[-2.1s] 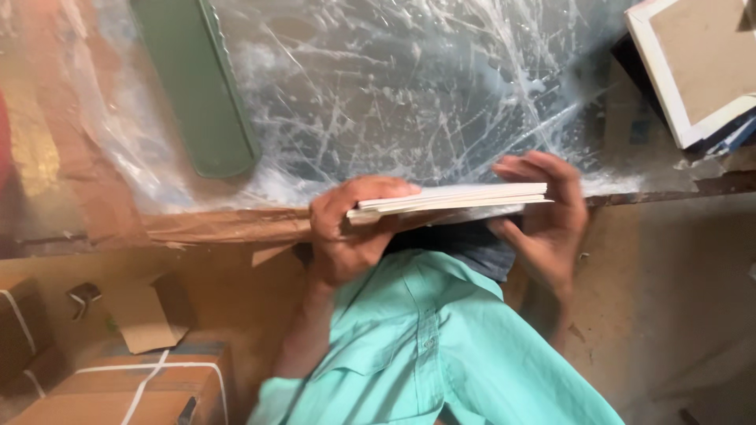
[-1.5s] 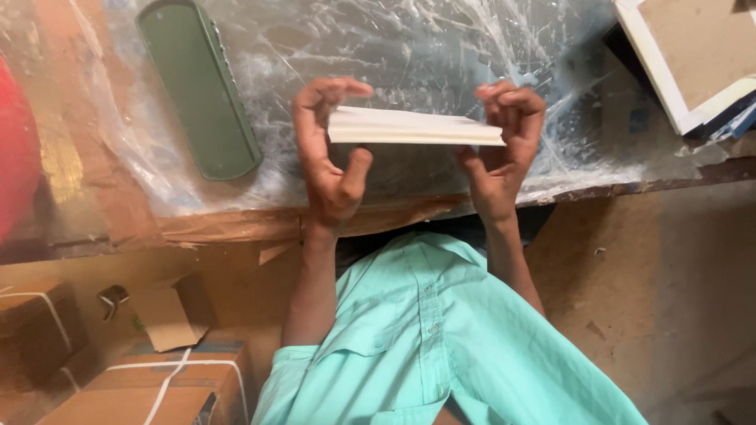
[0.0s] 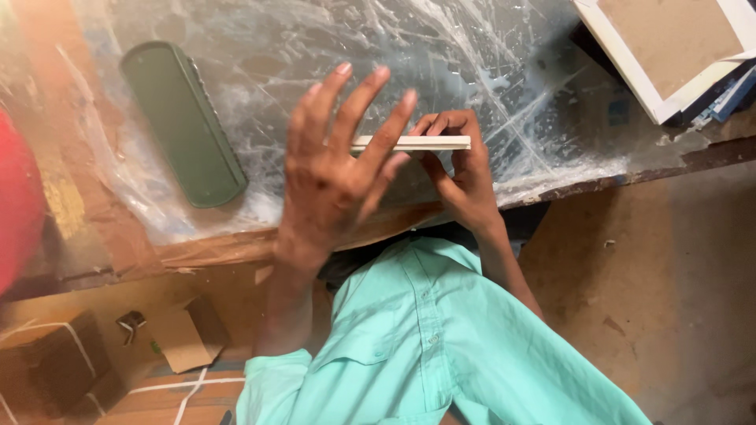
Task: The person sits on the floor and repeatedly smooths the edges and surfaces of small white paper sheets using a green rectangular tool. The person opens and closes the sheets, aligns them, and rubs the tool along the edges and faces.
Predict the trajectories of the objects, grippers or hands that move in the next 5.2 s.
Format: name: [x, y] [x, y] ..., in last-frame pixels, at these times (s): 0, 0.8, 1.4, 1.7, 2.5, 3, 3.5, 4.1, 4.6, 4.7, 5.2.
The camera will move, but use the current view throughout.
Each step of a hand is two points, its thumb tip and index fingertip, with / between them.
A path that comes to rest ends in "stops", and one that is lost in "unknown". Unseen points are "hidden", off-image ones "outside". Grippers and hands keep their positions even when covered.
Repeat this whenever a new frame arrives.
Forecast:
stack of white paper sheets: [413, 143] [384, 143] [395, 139] [402, 137] [411, 169] [407, 148] [417, 168] [429, 204] [429, 213] [433, 225] [395, 150]
left hand: [407, 157]/[411, 96] [330, 164]/[295, 92] [351, 160]/[339, 137] [346, 163]/[354, 127] [357, 174]/[359, 149] [362, 157]/[349, 141] [371, 175]/[357, 166] [380, 222]/[373, 215] [369, 232]/[361, 234] [368, 249]/[364, 232] [333, 162]/[333, 137]
right hand: [417, 155]/[433, 132] [417, 158]/[431, 133] [415, 148]/[441, 129] [423, 148]/[439, 118] [432, 178]/[434, 162] [420, 196]/[428, 175] [432, 211]/[440, 180] [459, 226]/[462, 194] [454, 229]/[464, 195] [459, 231]/[463, 209] [427, 159]/[425, 141]

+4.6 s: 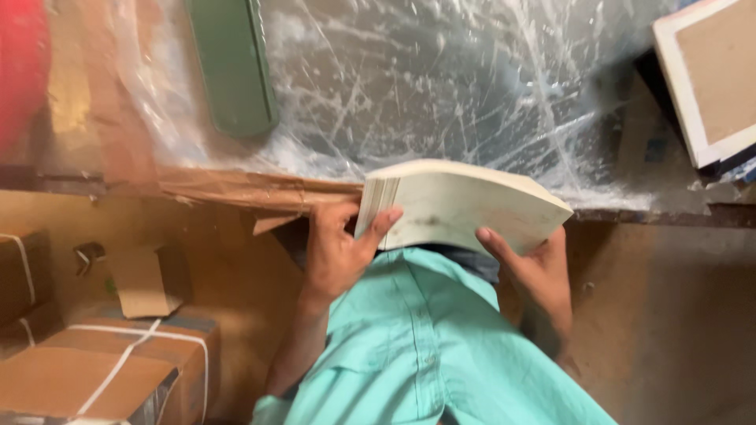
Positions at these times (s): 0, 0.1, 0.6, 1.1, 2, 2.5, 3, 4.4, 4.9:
stack of white paper sheets: [461, 207] [463, 217] [433, 136] [446, 197] [443, 154] [438, 155] [434, 148] [437, 125] [432, 131]
left hand: [399, 211]/[388, 213] [398, 226]/[396, 209] [381, 134]/[388, 109] [396, 170]/[381, 166] [385, 127]/[301, 55] [385, 130]/[302, 61] [387, 132]/[380, 73] [407, 93]/[385, 92] [443, 76]/[428, 82]
right hand: [481, 228]/[496, 197] [485, 230]/[493, 210] [468, 155]/[471, 137] [473, 207]/[477, 196] [461, 146]/[468, 132] [454, 141]/[459, 131] [451, 132]/[455, 120] [451, 162]/[467, 104] [456, 157]/[457, 108]

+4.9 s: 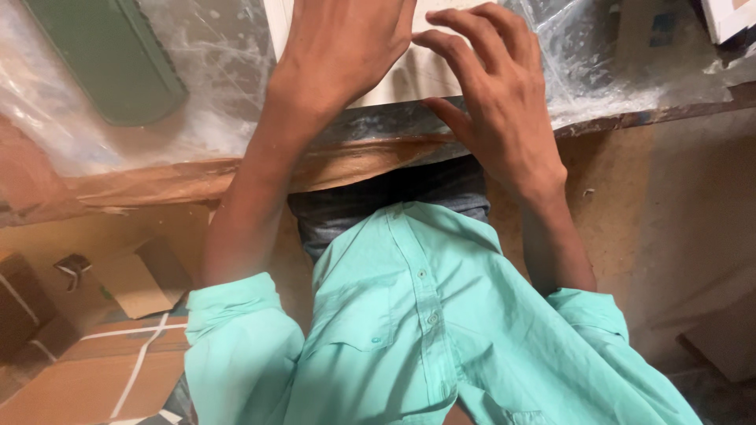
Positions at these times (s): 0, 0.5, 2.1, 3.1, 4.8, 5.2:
stack of white paper sheets: [408, 65] [375, 27] stops
green rectangular brush: [106, 53] [106, 53] outside outside outside outside
left hand: outside/[387, 6] outside outside outside [378, 36]/outside [589, 18]/outside
right hand: [437, 103]/[427, 41] [424, 65]/[417, 52] [384, 65]/[401, 14] [411, 51]/outside [363, 3]/outside [322, 108]/[329, 60]

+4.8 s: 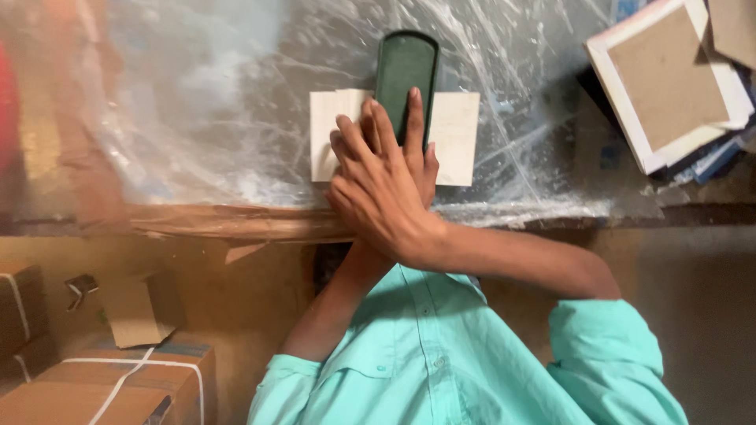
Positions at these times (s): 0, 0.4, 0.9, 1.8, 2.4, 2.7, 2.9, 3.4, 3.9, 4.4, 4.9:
green rectangular brush: [405, 92] [548, 101] [254, 79] [210, 110] stops
stained folded paper sheet: [443, 137] [443, 137] [443, 137] [443, 137] [410, 146] [411, 141] [412, 136] [412, 137] [418, 146] [412, 145] [364, 35]
left hand: [396, 153]/[382, 101] [550, 157]/[565, 100] [264, 138]/[233, 76] [353, 196]/[344, 167] [363, 200]/[377, 181] [364, 198]/[380, 176] [365, 198]/[380, 175] [387, 177]/[380, 154] [383, 173]/[388, 148] [260, 181]/[265, 162] [250, 207]/[254, 187]
right hand: [393, 141]/[372, 81] [347, 197]/[358, 164] [443, 196]/[482, 146] [439, 201]/[473, 162] [438, 203]/[483, 152] [436, 206]/[489, 150] [467, 197]/[487, 146] [469, 174]/[486, 137] [446, 169]/[426, 145] [390, 163]/[376, 138] [371, 99]/[386, 58]

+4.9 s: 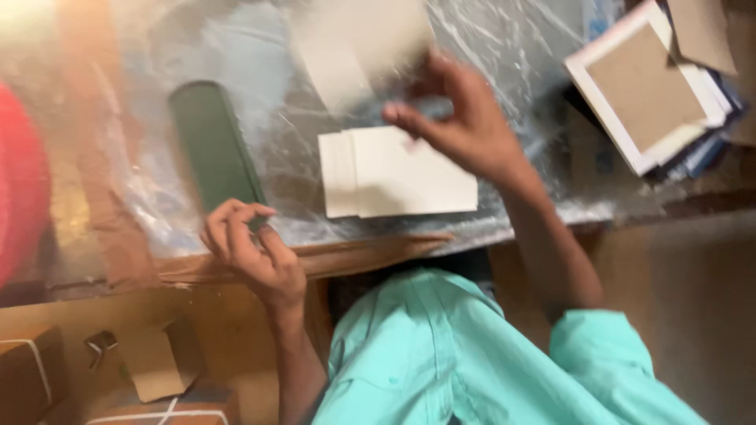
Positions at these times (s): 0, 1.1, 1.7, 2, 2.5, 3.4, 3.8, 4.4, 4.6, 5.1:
stack of white paper sheets: [396, 174] [420, 152] [414, 155] stops
green rectangular brush: [216, 159] [216, 159] [216, 159] [216, 159] [216, 159] [236, 92] [185, 81] [252, 137] [400, 102] [556, 121]
clean white folded paper sheet: [413, 171] [438, 149] [428, 150] stops
left hand: [267, 229]/[269, 210] [386, 208]/[402, 96] [389, 213]/[365, 80] [379, 211]/[378, 90] [379, 209]/[383, 90] [273, 113]/[242, 57] [229, 119]/[195, 69] [309, 168]/[282, 117] [428, 178]/[403, 134] [549, 167]/[567, 112]
right hand: [378, 116]/[387, 72] [478, 206]/[489, 158] [467, 202]/[501, 146] [465, 206]/[483, 156] [468, 210]/[496, 151] [437, 175]/[452, 145] [437, 170]/[460, 138] [440, 182]/[471, 140] [373, 247]/[377, 174] [378, 238]/[381, 203]

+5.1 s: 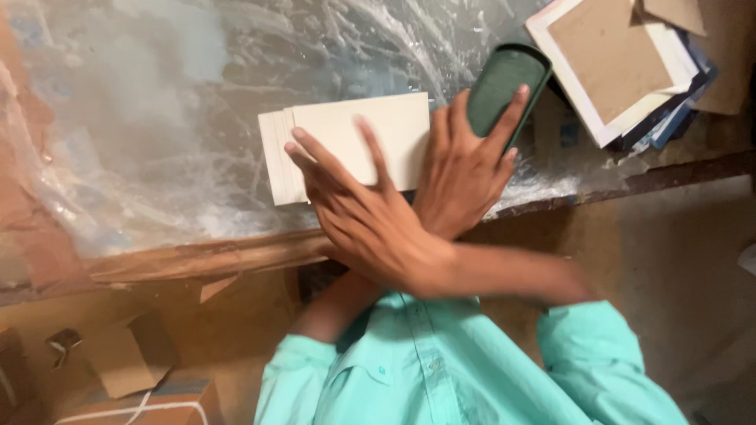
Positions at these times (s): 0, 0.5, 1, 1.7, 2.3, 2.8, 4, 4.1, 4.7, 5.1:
green rectangular brush: [506, 97] [130, 103] [148, 116] stops
clean white folded paper sheet: [360, 142] [360, 142] [368, 133] [368, 148] [369, 149] [384, 162] [383, 149] stops
left hand: [506, 146]/[515, 87] [162, 142]/[84, 107] [339, 178]/[336, 169] [192, 236]/[189, 210] [216, 226]/[207, 205] [226, 227]/[209, 205] [253, 156]/[191, 126] [237, 150]/[140, 125] [350, 226]/[326, 99] [342, 209]/[338, 92]
right hand: [330, 231]/[332, 194] [407, 219]/[450, 163] [401, 224]/[440, 166] [360, 185]/[349, 174] [434, 185]/[445, 156] [356, 191]/[390, 144] [382, 153]/[385, 95] [401, 164]/[398, 115] [410, 213]/[442, 121] [430, 208]/[444, 138]

